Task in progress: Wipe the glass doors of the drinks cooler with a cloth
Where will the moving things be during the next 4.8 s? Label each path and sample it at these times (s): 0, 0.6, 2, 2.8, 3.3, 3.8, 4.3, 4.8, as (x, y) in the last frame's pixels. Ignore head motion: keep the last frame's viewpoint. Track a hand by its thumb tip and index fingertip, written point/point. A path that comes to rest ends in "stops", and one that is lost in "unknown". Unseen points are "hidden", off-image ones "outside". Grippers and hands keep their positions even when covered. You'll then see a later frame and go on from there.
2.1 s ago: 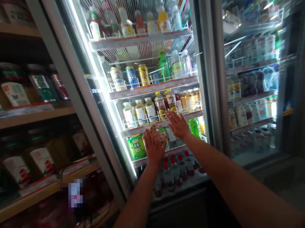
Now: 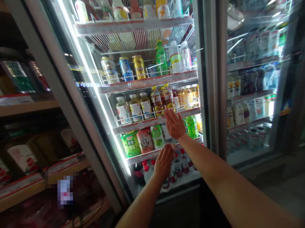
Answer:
patterned beige cloth: (167, 151) (162, 144) (157, 126) (167, 152) (140, 101) (148, 135) (139, 103) (149, 148)
left hand: (170, 158)/(174, 149) (167, 151)/(169, 142) (162, 133)/(163, 123) (169, 158)/(174, 150) (145, 111)/(146, 97) (154, 141)/(155, 131) (145, 113)/(145, 100) (154, 154)/(156, 144)

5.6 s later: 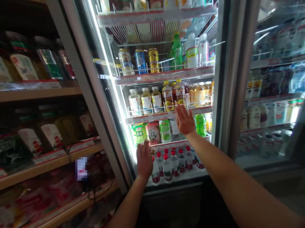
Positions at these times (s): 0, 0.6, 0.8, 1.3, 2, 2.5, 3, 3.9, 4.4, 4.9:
patterned beige cloth: (146, 151) (123, 107) (129, 122) (136, 148) (144, 85) (161, 111) (132, 85) (157, 94) (130, 118) (163, 112)
left hand: (150, 152)/(147, 143) (132, 116)/(125, 103) (138, 129)/(132, 117) (144, 150)/(138, 140) (151, 97)/(149, 82) (162, 119)/(170, 111) (141, 91)/(134, 76) (161, 103)/(163, 90) (138, 124)/(134, 112) (165, 120)/(170, 109)

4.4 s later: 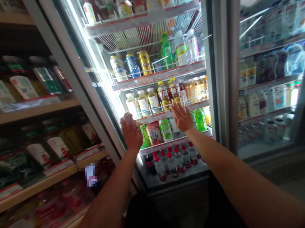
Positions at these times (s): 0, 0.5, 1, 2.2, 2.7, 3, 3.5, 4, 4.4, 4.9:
patterned beige cloth: (129, 122) (160, 112) (130, 120) (160, 117) (161, 126) (163, 126) (171, 125) (186, 126) (197, 111) (168, 108)
left hand: (137, 126)/(132, 116) (163, 120)/(166, 108) (138, 125)/(132, 114) (154, 127)/(149, 117) (144, 126)/(139, 116) stops
right hand: (174, 115)/(171, 105) (175, 116)/(172, 106) (174, 116)/(171, 106) (157, 124)/(154, 112) (164, 130)/(155, 126) (163, 132)/(157, 126) (172, 130)/(165, 124) (187, 130)/(180, 123) (193, 114)/(194, 103) (166, 113)/(163, 103)

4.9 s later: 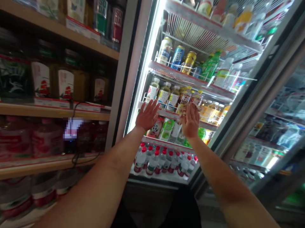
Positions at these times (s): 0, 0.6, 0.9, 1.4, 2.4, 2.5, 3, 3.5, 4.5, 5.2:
patterned beige cloth: (189, 113) (177, 109) (199, 109) (194, 143) (169, 124) (165, 125) (171, 141) (191, 129) (184, 112) (172, 137)
right hand: (184, 116)/(187, 106) (174, 113)/(172, 103) (197, 112)/(201, 102) (189, 144)/(196, 135) (165, 129)/(164, 118) (162, 131)/(161, 120) (173, 145)/(165, 139) (188, 132)/(189, 123) (181, 116)/(180, 106) (171, 143)/(166, 135)

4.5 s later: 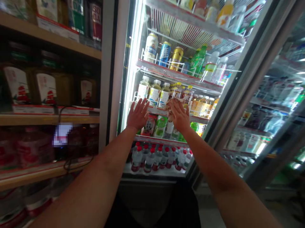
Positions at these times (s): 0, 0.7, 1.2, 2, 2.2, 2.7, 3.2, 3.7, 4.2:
patterned beige cloth: (174, 108) (165, 134) (195, 110) (173, 119) (173, 117) (170, 119) (172, 116) (178, 118) (192, 126)
left hand: (148, 113)/(150, 101) (146, 115)/(148, 104) (153, 109)/(156, 97) (158, 106)/(163, 94) stops
right hand: (172, 113)/(170, 103) (164, 140)/(159, 132) (191, 113)/(192, 102) (172, 124)/(167, 115) (171, 122)/(167, 112) (168, 125)/(162, 116) (169, 122)/(165, 112) (176, 124)/(172, 114) (188, 129)/(187, 120)

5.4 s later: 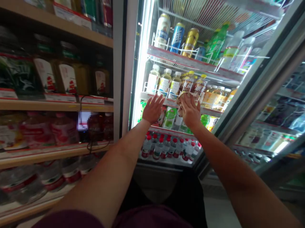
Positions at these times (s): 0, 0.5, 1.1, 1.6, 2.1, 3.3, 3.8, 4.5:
patterned beige cloth: (186, 102) (179, 99) (201, 103) (207, 103) (203, 107) (176, 98) (176, 109) (210, 112)
right hand: (182, 108)/(180, 96) (178, 104)/(173, 93) (198, 108)/(196, 96) (203, 107)/(203, 95) (198, 111)/(198, 101) (175, 105)/(167, 97) (179, 115)/(168, 113) (207, 112)/(209, 103)

